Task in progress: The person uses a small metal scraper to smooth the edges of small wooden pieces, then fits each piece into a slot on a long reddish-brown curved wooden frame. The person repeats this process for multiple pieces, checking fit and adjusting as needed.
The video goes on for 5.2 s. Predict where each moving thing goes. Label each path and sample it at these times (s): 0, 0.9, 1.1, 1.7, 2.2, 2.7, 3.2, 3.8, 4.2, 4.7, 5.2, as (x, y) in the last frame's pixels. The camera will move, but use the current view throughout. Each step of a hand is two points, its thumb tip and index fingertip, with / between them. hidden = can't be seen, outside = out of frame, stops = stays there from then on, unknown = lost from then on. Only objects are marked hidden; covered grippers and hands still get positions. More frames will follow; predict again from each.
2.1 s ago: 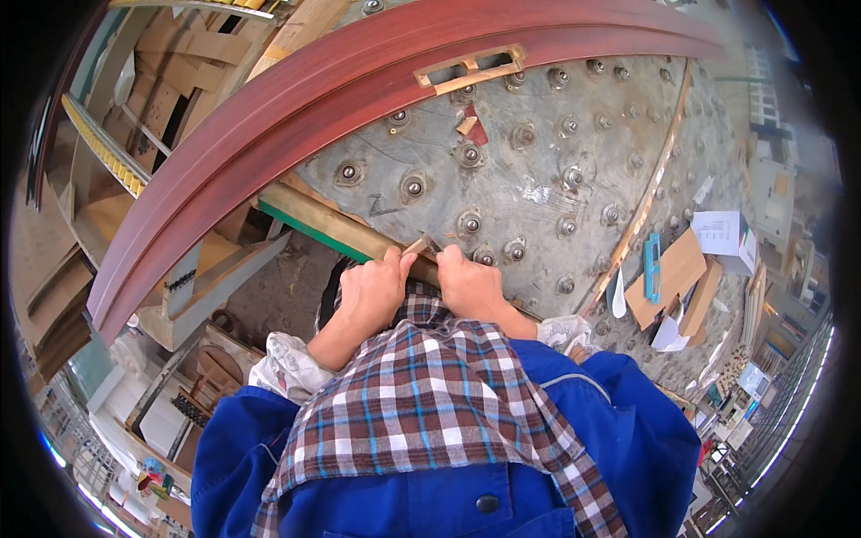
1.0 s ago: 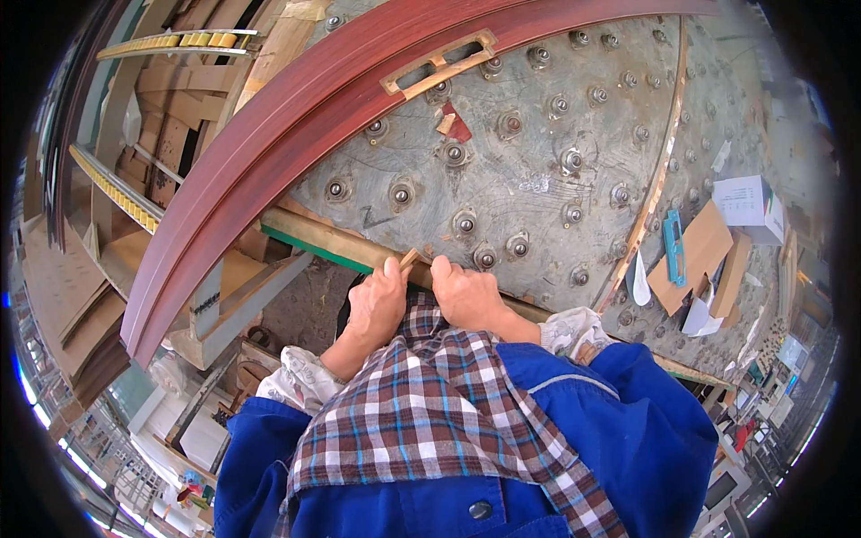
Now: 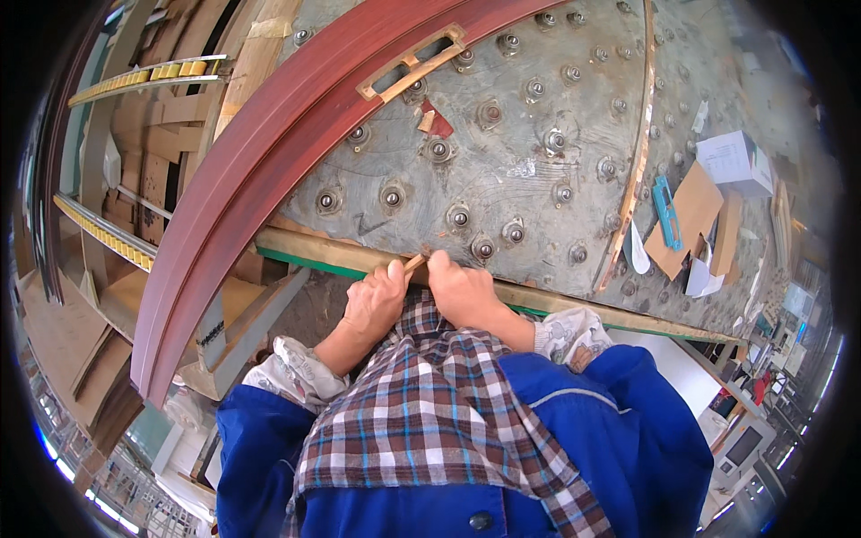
small wooden piece: (413, 264) (404, 264) (403, 263) (403, 266) (397, 257) (396, 254) (396, 253) (405, 258) (432, 321) (458, 326) (464, 324)
small metal scraper blade: (425, 256) (427, 265) (426, 265) (421, 263) (415, 260) (412, 252) (417, 250) (432, 264) (473, 357) (461, 357) (470, 351)
left hand: (406, 273)/(391, 279) (399, 275)/(385, 279) (399, 275)/(384, 278) (397, 278)/(384, 277) (393, 270)/(380, 272) (393, 264)/(376, 264) (395, 262)/(378, 264) (405, 272)/(398, 281) (433, 341)/(438, 320) (454, 347)/(453, 335) (462, 344)/(458, 331)
right hand: (440, 273)/(445, 273) (446, 290)/(448, 284) (445, 290)/(447, 285) (434, 286)/(437, 283) (431, 285)/(435, 285) (424, 279)/(429, 278) (426, 283)/(431, 281) (445, 283)/(451, 280) (469, 378)/(480, 354) (474, 381)/(483, 376) (484, 377)/(493, 380)

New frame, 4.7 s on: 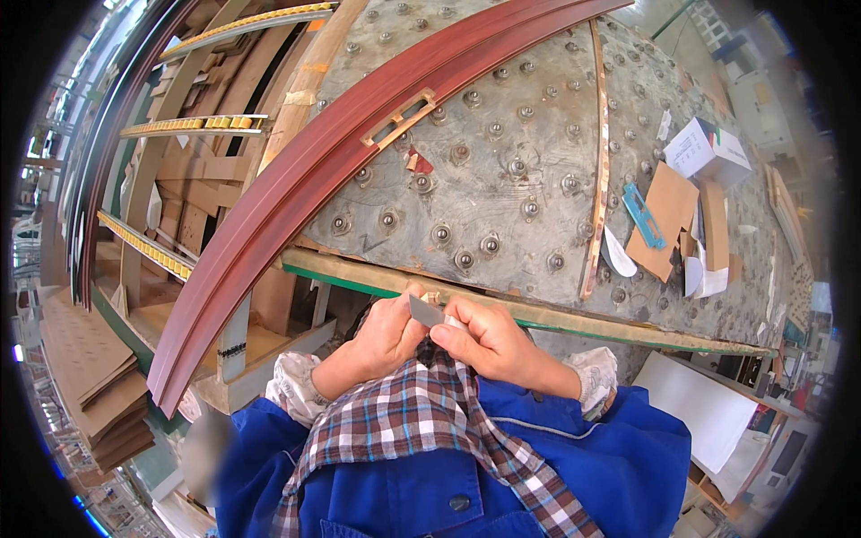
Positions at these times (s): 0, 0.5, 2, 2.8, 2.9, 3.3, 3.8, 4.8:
small wooden piece: (430, 297) (435, 295) (423, 346) (440, 322) (439, 324) (441, 337) (431, 368) (410, 397)
small metal scraper blade: (428, 312) (432, 302) (474, 280) (438, 332) (437, 333) (439, 348) (483, 293) (489, 287)
left hand: (428, 315)/(428, 307) (434, 312)/(431, 303) (428, 358)/(428, 352) (439, 336)/(439, 335) (437, 339)/(437, 335) (435, 355)/(441, 345) (438, 372)/(437, 361) (432, 363)/(427, 360)
right hand: (438, 331)/(451, 337) (443, 320)/(458, 337) (483, 285)/(487, 300) (456, 336)/(469, 355) (455, 337)/(470, 356) (460, 349)/(468, 364) (493, 295)/(504, 312) (491, 301)/(488, 314)

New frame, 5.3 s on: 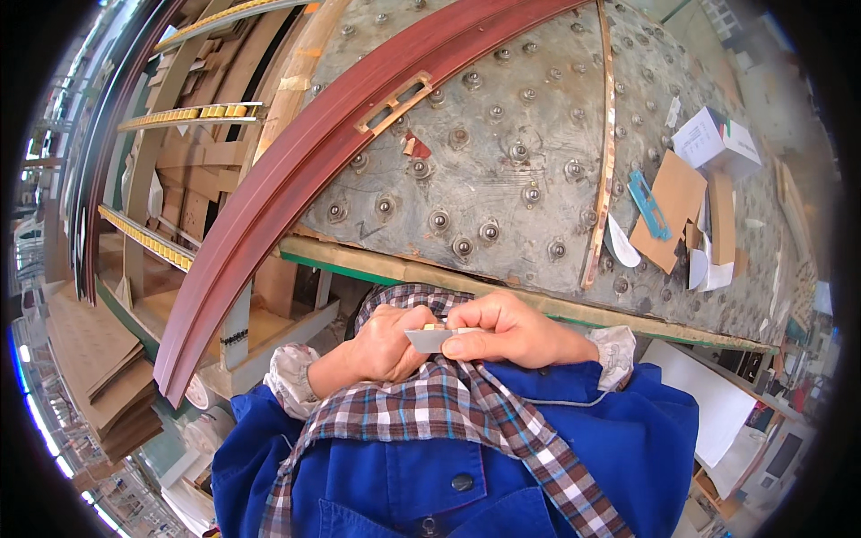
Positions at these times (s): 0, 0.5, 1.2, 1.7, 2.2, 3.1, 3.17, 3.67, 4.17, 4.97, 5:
small wooden piece: (432, 327) (435, 332) (418, 326) (405, 268) stops
small metal scraper blade: (430, 340) (435, 344) (482, 279) (444, 256) (434, 260) (418, 259) (418, 258) (419, 258) (420, 259) hidden hidden
left hand: (437, 339)/(433, 330) (438, 343)/(436, 334) (419, 338)/(420, 333) (406, 283)/(407, 276) (408, 271)/(396, 282) stops
right hand: (450, 349)/(462, 360) (454, 345)/(461, 360) (491, 292)/(500, 308) (449, 274)/(454, 276) (439, 268)/(444, 264) (422, 273)/(435, 277) stops

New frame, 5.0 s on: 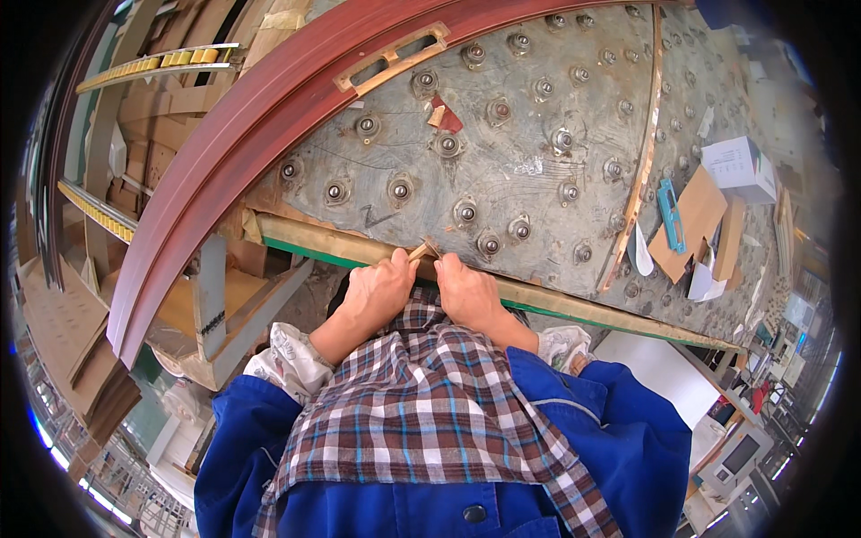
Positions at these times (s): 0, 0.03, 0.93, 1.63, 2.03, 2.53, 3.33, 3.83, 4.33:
small wooden piece: (418, 252) (418, 252) (413, 256) (414, 260) (413, 260) (408, 263) stops
left hand: (417, 265)/(396, 269) (417, 265)/(396, 269) (413, 266)/(393, 269) (411, 272)/(394, 274) (409, 271)/(393, 272) stops

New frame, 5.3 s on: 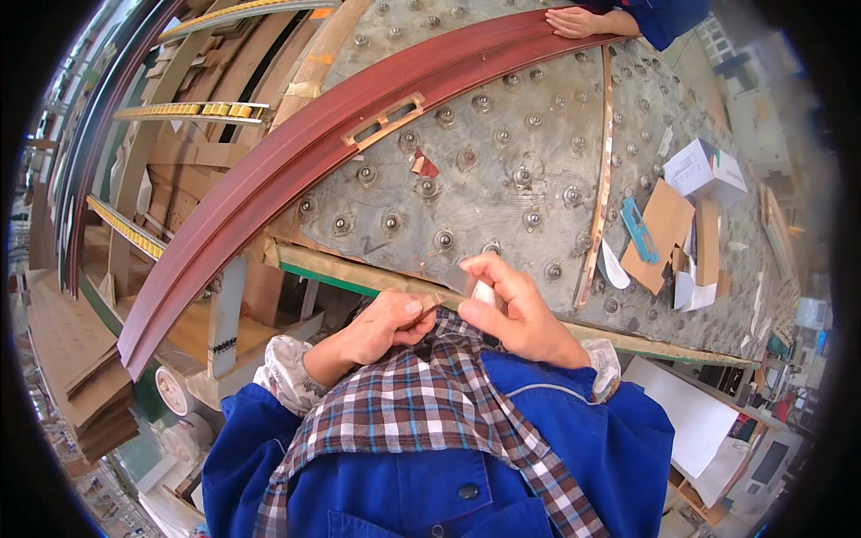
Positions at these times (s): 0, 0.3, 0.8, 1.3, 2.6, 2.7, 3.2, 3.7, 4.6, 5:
small wooden piece: (429, 303) (441, 319) (444, 324) (444, 324) hidden hidden hidden hidden hidden (438, 261)
small metal scraper blade: (461, 282) (449, 301) (456, 307) (456, 311) (457, 266) (459, 274) (456, 268) (494, 257) (494, 245) (494, 246)
left hand: (419, 301)/(416, 334) (432, 328)/(448, 318) (437, 336)/(442, 324) (438, 335)/(442, 321) (424, 252)/(427, 244) (426, 252)/(429, 246) (432, 246)/(433, 247) (438, 242)/(436, 250) (454, 267)/(458, 274) (438, 260)/(436, 269)
right hand: (458, 307)/(460, 293) (437, 350)/(474, 305) (442, 346)/(483, 312) (446, 344)/(486, 318) (463, 294)/(476, 281) (465, 296)/(476, 284) (464, 292)/(476, 283) (465, 273)/(474, 267) (490, 259)/(485, 266) (486, 262)/(480, 264)

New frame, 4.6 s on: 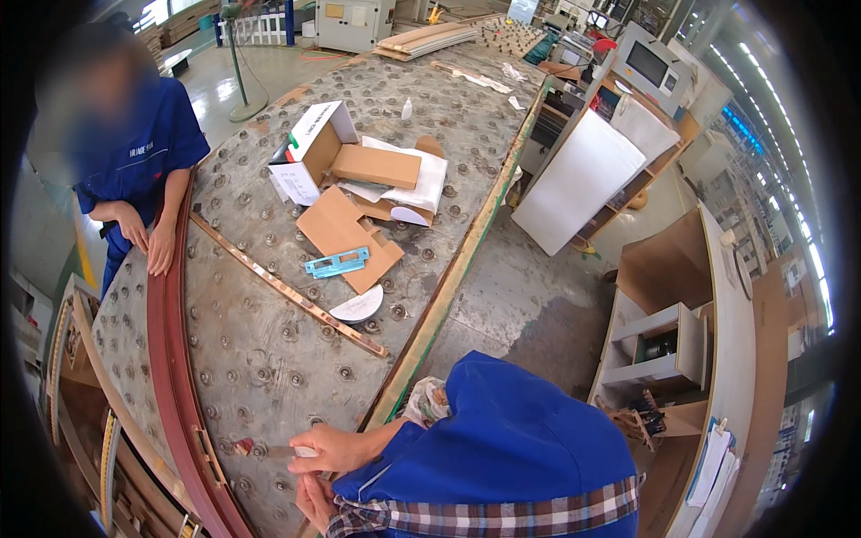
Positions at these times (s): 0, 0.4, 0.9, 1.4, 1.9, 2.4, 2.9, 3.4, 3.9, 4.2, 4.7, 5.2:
small wooden piece: hidden (307, 474) (308, 474) (309, 473) (306, 472) (302, 472) (298, 471) (299, 481) (326, 491) (334, 490) (342, 496) (340, 499)
small metal scraper blade: (287, 452) (291, 447) (293, 454) (291, 439) (290, 457) (291, 430) (312, 439) (302, 463) (323, 504) (326, 505) (339, 505) (333, 509)
left hand: (304, 476)/(317, 467) (304, 478)/(315, 475) (314, 470)/(313, 460) (316, 484)/(322, 479) (309, 475)/(320, 474) (309, 474)/(321, 475) (302, 479)/(299, 468) (299, 489)/(320, 489) (340, 491)/(338, 493) (349, 494)/(346, 499) (355, 497)/(347, 501) (348, 492)/(342, 499)
right hand: (292, 463)/(306, 457) (297, 462)/(306, 456) (308, 474)/(310, 463) (299, 465)/(304, 459) (303, 479)/(311, 468) (298, 452)/(307, 446) (319, 457)/(309, 442) (308, 465)/(320, 471) (323, 496)/(348, 497) (325, 498)/(353, 498) (330, 488)/(353, 491) (330, 499)/(357, 495)

